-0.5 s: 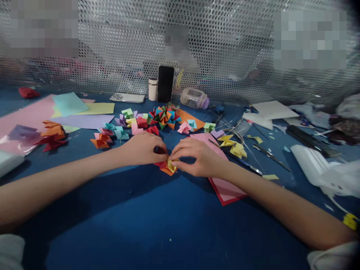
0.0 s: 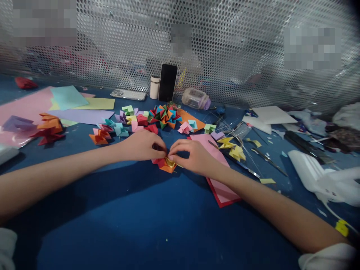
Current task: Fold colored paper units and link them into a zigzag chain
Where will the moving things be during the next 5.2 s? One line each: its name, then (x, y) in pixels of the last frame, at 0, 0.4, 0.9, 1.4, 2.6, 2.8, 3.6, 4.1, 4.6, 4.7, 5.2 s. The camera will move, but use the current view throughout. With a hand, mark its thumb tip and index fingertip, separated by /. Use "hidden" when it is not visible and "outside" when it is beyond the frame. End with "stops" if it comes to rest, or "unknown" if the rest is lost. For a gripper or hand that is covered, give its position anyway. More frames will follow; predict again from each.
multicolored origami zigzag chain: (164, 163) (168, 165) (169, 152) (172, 174) (170, 174) (163, 165) (167, 168) (167, 166) (192, 162) (187, 166) (177, 160)
left hand: (165, 154)/(164, 157) (168, 161)/(164, 156) (167, 168)/(167, 144) (171, 152)/(177, 145) (179, 161)/(176, 151) (178, 153)/(172, 146) (177, 152)/(177, 150) (180, 150)/(179, 149) (176, 175)/(182, 128) (178, 186)/(183, 130) (176, 176)/(184, 143)
right hand: (172, 156)/(170, 159) (170, 161)/(170, 154) (182, 158)/(176, 146) (188, 152)/(181, 144) (180, 143)/(178, 142) (192, 137)/(191, 132) (185, 157)/(181, 153) (185, 157)/(183, 153) (191, 146)/(190, 146) (188, 148)/(187, 149) (187, 152)/(187, 149)

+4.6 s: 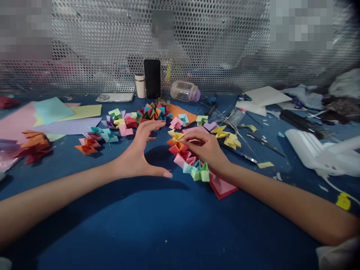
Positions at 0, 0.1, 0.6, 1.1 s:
multicolored origami zigzag chain: (184, 157) (180, 163) (168, 159) (166, 163)
left hand: (169, 174)/(168, 125) (172, 185)/(169, 126) (170, 175)/(173, 140) (170, 172)/(164, 157)
right hand: (181, 141)/(180, 142) (178, 145)/(178, 145) (177, 149)/(177, 145) (167, 182)/(166, 161)

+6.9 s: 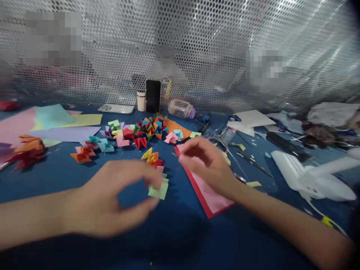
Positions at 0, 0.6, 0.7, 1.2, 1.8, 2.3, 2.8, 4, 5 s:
multicolored origami zigzag chain: (156, 167) (165, 159) (165, 160) (166, 162) (165, 163) (167, 149) (163, 160) (167, 159) (163, 163)
left hand: (145, 206)/(155, 191) (167, 171)/(166, 151) (166, 173)/(168, 151) (163, 166)/(167, 156) (161, 165)/(165, 157) (158, 160)/(164, 144) (149, 155)/(161, 145) (149, 145)/(153, 145) (165, 166)/(164, 149)
right hand: (182, 157)/(183, 153) (166, 166)/(174, 160) (165, 167)/(175, 159) (167, 170)/(170, 158) (170, 169)/(174, 165) (174, 160)/(180, 149) (169, 170)/(168, 145) (183, 145)/(180, 143) (172, 159)/(170, 154)

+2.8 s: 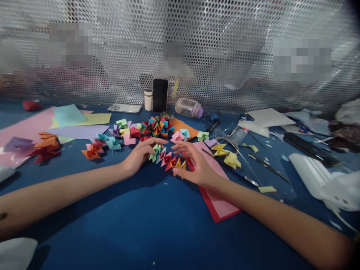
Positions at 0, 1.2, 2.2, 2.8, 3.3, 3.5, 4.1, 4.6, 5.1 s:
left hand: (154, 154)/(167, 144) (155, 144)/(158, 144) (170, 166)/(170, 148) (166, 165)/(172, 154) (163, 150)/(168, 145) (153, 138)/(159, 139) (146, 159)/(150, 142) (150, 169)/(151, 155) (156, 164)/(153, 159)
right hand: (174, 170)/(174, 144) (189, 145)/(186, 143) (177, 159)/(176, 153) (180, 160)/(177, 154) (182, 154)/(181, 150) (186, 148)/(184, 148) (190, 164)/(174, 161) (185, 175)/(180, 166) (182, 160)/(182, 149)

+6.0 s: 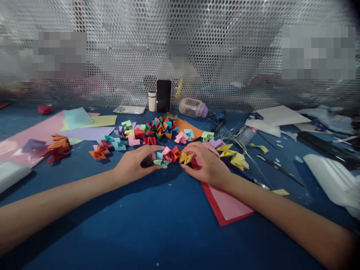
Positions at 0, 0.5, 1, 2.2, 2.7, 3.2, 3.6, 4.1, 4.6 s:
purple folded paper unit: (120, 132) (120, 132) (120, 132) (120, 132) (120, 132) (119, 131) (161, 144) (198, 140) (214, 148)
left hand: (159, 165)/(162, 149) (160, 165)/(164, 159) (159, 165)/(164, 160) (160, 165)/(165, 159) (161, 170)/(167, 153) (122, 134)/(121, 130) (154, 146)/(153, 137) (157, 164)/(159, 160) (161, 171)/(164, 162)
right hand: (186, 165)/(184, 153) (189, 168)/(175, 157) (189, 164)/(177, 152) (190, 163)/(183, 157) (198, 158)/(192, 155) (215, 146)/(198, 133) (189, 153)/(185, 135) (194, 143)/(194, 133) (209, 157)/(206, 147)

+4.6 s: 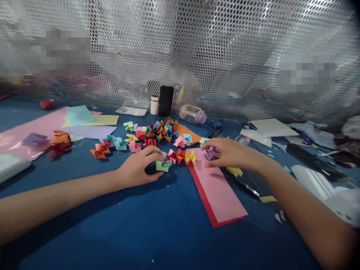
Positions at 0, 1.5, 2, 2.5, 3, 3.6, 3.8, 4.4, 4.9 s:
multicolored origami zigzag chain: (175, 157) (162, 176) (159, 177) (158, 179) (157, 179) (157, 179) (157, 179) (160, 179) (161, 177)
purple folded paper unit: (211, 154) (195, 161) (189, 167) (189, 173) (189, 172) (190, 152) (185, 158) (186, 159) (185, 161)
left hand: (160, 172)/(163, 163) (180, 172)/(180, 160) (179, 171)/(181, 159) (180, 174)/(181, 159) (177, 170)/(173, 165) (181, 164)/(179, 159) (180, 163)/(182, 157) (179, 159)/(183, 160) (180, 157)/(180, 160)
right hand: (205, 162)/(203, 152) (196, 165)/(194, 160) (188, 174)/(188, 166) (192, 182)/(186, 165) (188, 180)/(186, 171) (189, 152)/(190, 149) (183, 160)/(185, 155) (185, 164)/(184, 157) (184, 161)/(187, 158)

